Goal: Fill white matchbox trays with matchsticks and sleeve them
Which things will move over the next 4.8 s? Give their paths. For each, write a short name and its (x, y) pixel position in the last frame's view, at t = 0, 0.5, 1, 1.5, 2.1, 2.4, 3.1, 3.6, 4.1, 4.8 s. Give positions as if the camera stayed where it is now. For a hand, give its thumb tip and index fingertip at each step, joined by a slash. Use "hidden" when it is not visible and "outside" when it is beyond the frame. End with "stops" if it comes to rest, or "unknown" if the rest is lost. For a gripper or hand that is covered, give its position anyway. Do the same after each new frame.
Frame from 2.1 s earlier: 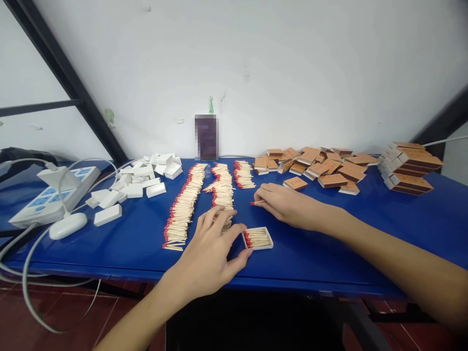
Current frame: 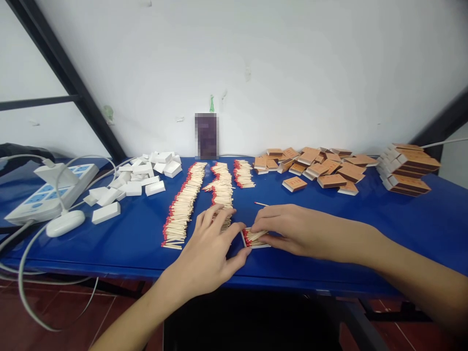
brown matchbox sleeve: (295, 183) (295, 183) (295, 183) (295, 183) (295, 183) (295, 183) (295, 183) (295, 183) (295, 183) (284, 231)
single matchstick: (262, 204) (262, 204) (262, 204) (262, 204) (262, 204) (262, 204) (263, 204) (256, 215) (256, 231) hidden
right hand: (260, 241)/(255, 244) (259, 242)/(255, 247) (260, 240)/(259, 245) (270, 235)/(272, 240) (264, 240)/(272, 246) (261, 236)/(267, 242) (260, 215)/(261, 214) (260, 214)/(266, 219) (261, 228)/(265, 231) (295, 235)/(275, 226)

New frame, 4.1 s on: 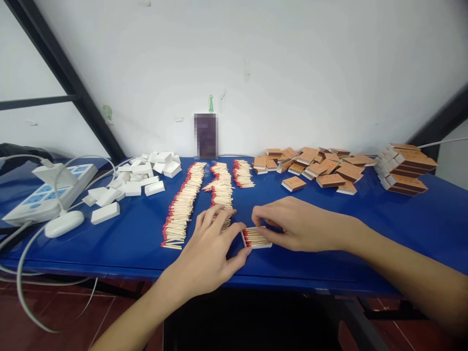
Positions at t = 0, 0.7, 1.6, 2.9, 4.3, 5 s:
brown matchbox sleeve: (293, 183) (284, 230) (277, 231) (260, 240) (414, 175) (413, 173)
left hand: (247, 247)/(247, 232) (248, 246)/(246, 231) (248, 251)/(247, 235) (252, 257)/(244, 249) (236, 240)/(240, 250) (166, 176)/(171, 164)
right hand: (261, 228)/(264, 231) (294, 235)/(275, 225) (285, 244)/(268, 229) (261, 262)/(250, 239) (406, 178)/(407, 175) (296, 187)/(300, 194)

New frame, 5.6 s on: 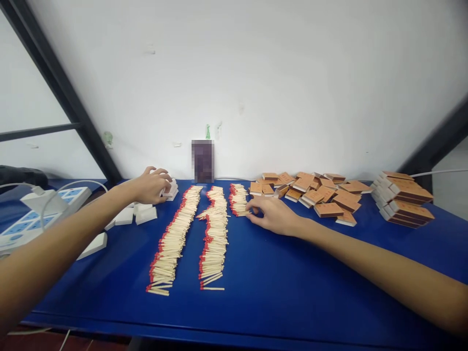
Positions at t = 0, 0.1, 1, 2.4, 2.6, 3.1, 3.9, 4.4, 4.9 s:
empty white matchbox tray: (164, 192) (163, 192) (283, 311) (271, 285) stops
small bunch of matchsticks: hidden hidden (243, 219) (241, 219) (242, 219) (247, 226) stops
left hand: (168, 198)/(163, 197) (169, 196)/(163, 197) (265, 315)/(251, 325) outside outside outside outside/(269, 290) outside/(263, 293) outside/(263, 311)
right hand: (249, 215)/(249, 215) (248, 215)/(248, 216) (246, 220)/(244, 215) (245, 220)/(242, 218) (245, 221)/(244, 219) (251, 228)/(249, 225) (254, 233)/(249, 234) stops

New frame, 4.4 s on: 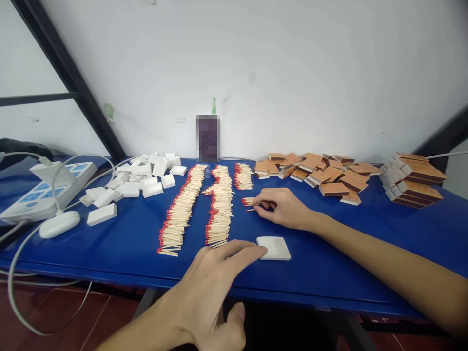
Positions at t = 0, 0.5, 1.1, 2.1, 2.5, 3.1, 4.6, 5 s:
left hand: (225, 319)/(266, 253) (233, 305)/(264, 268) (226, 312)/(263, 279) (232, 294)/(258, 295) (242, 290)/(271, 273) (245, 289)/(270, 269) (248, 287)/(268, 273) (254, 289)/(268, 272)

